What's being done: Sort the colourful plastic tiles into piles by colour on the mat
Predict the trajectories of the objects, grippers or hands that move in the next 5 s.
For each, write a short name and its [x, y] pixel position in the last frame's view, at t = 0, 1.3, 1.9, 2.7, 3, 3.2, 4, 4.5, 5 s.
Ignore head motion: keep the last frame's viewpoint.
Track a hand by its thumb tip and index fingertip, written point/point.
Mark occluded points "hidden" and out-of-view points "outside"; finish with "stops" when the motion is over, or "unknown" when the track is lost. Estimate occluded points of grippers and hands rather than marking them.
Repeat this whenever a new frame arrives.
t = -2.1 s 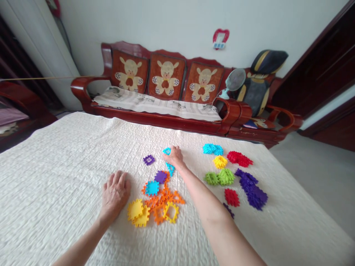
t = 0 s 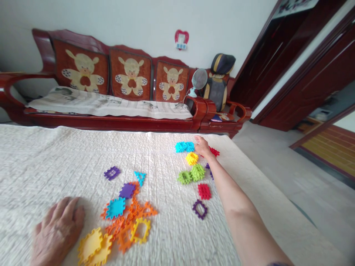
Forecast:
light blue solid square tile: [116, 208] [129, 189] [153, 186] [157, 182] [159, 179] [174, 158] hidden hidden hidden
right hand: [197, 145]/[194, 136] [129, 193]/[126, 188] [154, 185]/[153, 176] [161, 189]/[160, 182] [164, 185]/[162, 178] [178, 165]/[176, 159] [196, 146]/[193, 140] [160, 172]/[155, 169] [155, 175]/[150, 174]

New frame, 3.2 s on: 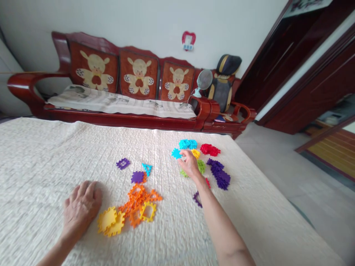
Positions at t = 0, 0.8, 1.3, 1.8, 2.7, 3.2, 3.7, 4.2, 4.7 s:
light blue triangle tile: [148, 168] [148, 168] [148, 168] [148, 168] [148, 168] [147, 168] [149, 168] [154, 167] [154, 165]
left hand: [97, 190]/[98, 184] [97, 191]/[100, 180] [96, 190]/[97, 184] [97, 190]/[97, 183] [100, 175]/[101, 174] stops
right hand: [181, 160]/[179, 155] [198, 144]/[195, 139] [165, 165]/[160, 163] [159, 168]/[155, 167] [153, 171]/[150, 166] [148, 175]/[148, 165] [153, 173]/[149, 163] [156, 171]/[155, 160] [156, 168]/[156, 161]

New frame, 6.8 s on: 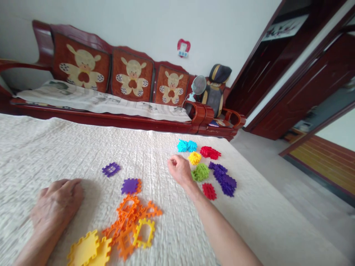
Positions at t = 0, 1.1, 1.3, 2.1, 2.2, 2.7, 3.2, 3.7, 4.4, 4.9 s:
purple solid square tile: [130, 186] [130, 186] [130, 186] [135, 186] [143, 189] [172, 215] [172, 216] [173, 215] [178, 210] [182, 205]
left hand: [79, 182]/[81, 183] [76, 184]/[81, 181] [76, 184]/[81, 181] [74, 184]/[80, 179] [72, 184]/[79, 178] [70, 210]/[74, 206] [59, 231]/[62, 221] stops
right hand: [172, 159]/[171, 162] [160, 181]/[157, 181] [152, 184]/[149, 180] [133, 194]/[135, 178] [139, 197]/[142, 181] [172, 223]/[172, 203] [172, 227]/[172, 206] [173, 224]/[172, 204] [178, 220]/[179, 201] [183, 215]/[185, 197]

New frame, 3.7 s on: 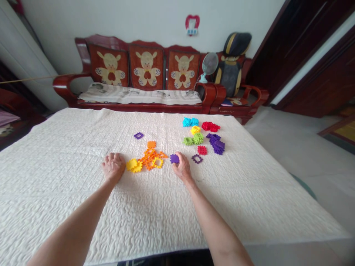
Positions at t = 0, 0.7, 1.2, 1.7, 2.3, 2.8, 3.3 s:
purple solid square tile: [175, 159] [178, 157] [181, 155] [181, 154] [207, 144] [222, 143] [220, 144]
right hand: [175, 163]/[174, 153] [178, 162]/[179, 152] [182, 160]/[183, 151] [181, 159]/[182, 151] [209, 149]/[211, 147] [226, 140]/[230, 142] [224, 143]/[226, 144]

